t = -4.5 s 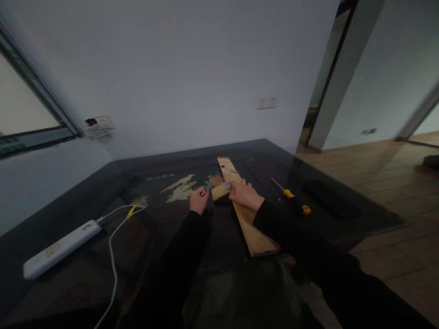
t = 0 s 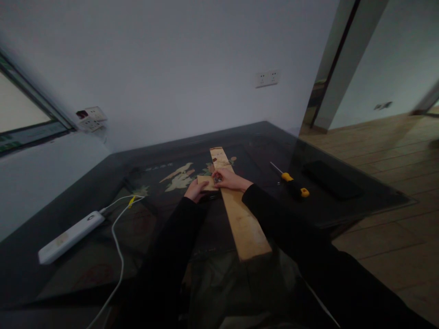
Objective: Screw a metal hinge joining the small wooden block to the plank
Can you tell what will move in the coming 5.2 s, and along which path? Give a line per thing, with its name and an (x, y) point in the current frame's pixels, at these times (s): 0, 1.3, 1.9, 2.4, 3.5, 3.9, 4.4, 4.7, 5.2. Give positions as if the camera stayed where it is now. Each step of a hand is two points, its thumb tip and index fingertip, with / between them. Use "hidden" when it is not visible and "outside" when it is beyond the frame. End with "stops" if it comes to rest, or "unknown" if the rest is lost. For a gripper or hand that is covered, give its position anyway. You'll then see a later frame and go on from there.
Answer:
small wooden block: (207, 183) (207, 184) (206, 184) (206, 184) (207, 184) (205, 184) (202, 184) (201, 184) (165, 187)
left hand: (209, 182)/(209, 178) (209, 183)/(203, 176) (209, 183)/(205, 177) (209, 183)/(205, 177) (206, 183)/(203, 177) (205, 183)/(202, 176) (201, 183)/(199, 176) (201, 183)/(197, 175) (164, 187)/(157, 180)

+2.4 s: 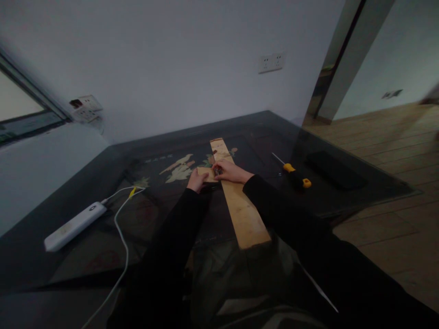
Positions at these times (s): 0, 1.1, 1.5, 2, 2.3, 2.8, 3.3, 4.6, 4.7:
small wooden block: (206, 175) (207, 174) (205, 174) (202, 174) (201, 175) (164, 177) stops
left hand: (209, 174)/(206, 168) (207, 174)/(204, 168) (205, 174)/(202, 167) (202, 174)/(199, 166) (201, 174)/(197, 166) (164, 178)/(156, 171) (169, 182)/(165, 178) (215, 175)/(215, 176) (215, 174)/(215, 175)

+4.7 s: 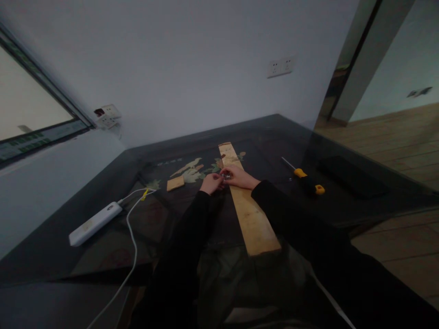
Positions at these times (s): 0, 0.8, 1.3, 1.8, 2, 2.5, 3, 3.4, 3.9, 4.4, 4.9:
right hand: (223, 182)/(220, 176) (223, 182)/(221, 175) (223, 182)/(221, 176) (223, 182)/(220, 176) (223, 183)/(220, 177) (223, 184)/(220, 177) (223, 176)/(222, 175) (223, 174)/(223, 175) (228, 165)/(226, 162) (224, 180)/(225, 178) (224, 180)/(224, 179)

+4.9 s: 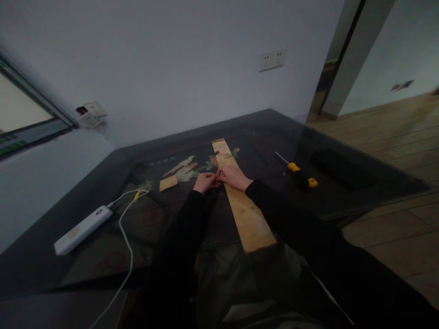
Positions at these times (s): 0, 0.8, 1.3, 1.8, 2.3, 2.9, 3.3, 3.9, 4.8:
right hand: (217, 178)/(218, 177) (218, 179)/(218, 177) (219, 181)/(218, 178) (219, 167)/(221, 171) (228, 162)/(224, 162) (222, 172)/(222, 170) (222, 172)/(223, 171) (225, 160)/(226, 163) (223, 179)/(223, 177)

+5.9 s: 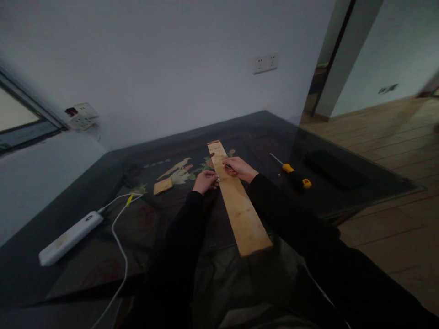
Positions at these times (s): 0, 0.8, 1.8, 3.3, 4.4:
small metal hinge: (216, 180) (180, 180) (169, 195) stops
bunch of small screws: (224, 164) (218, 167) hidden hidden (176, 210)
left hand: (221, 176)/(215, 175) (183, 182)/(182, 178) (170, 197)/(171, 192) (170, 196)/(172, 192) (168, 194)/(170, 191)
right hand: (222, 163)/(224, 166) (221, 173)/(216, 170) (169, 205)/(166, 205) (172, 211)/(169, 211) (236, 231)/(231, 212)

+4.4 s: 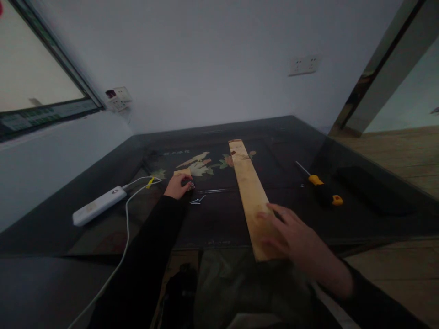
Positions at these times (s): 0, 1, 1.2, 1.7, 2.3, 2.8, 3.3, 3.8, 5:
long wooden plank: (251, 192) (234, 184) (218, 180) (212, 179) stops
left hand: (190, 183)/(192, 180) (204, 200)/(204, 198) (204, 199)/(205, 198) (204, 198)/(204, 198) (204, 198)/(204, 198) (203, 195)/(203, 193) (199, 204)/(201, 196) (199, 201)/(198, 198) (198, 199)/(200, 196)
right hand: (260, 234)/(255, 213) (237, 236)/(233, 212) (220, 226)/(217, 204) (212, 219)/(210, 199) (211, 222)/(209, 202) (276, 192)/(272, 194) unknown

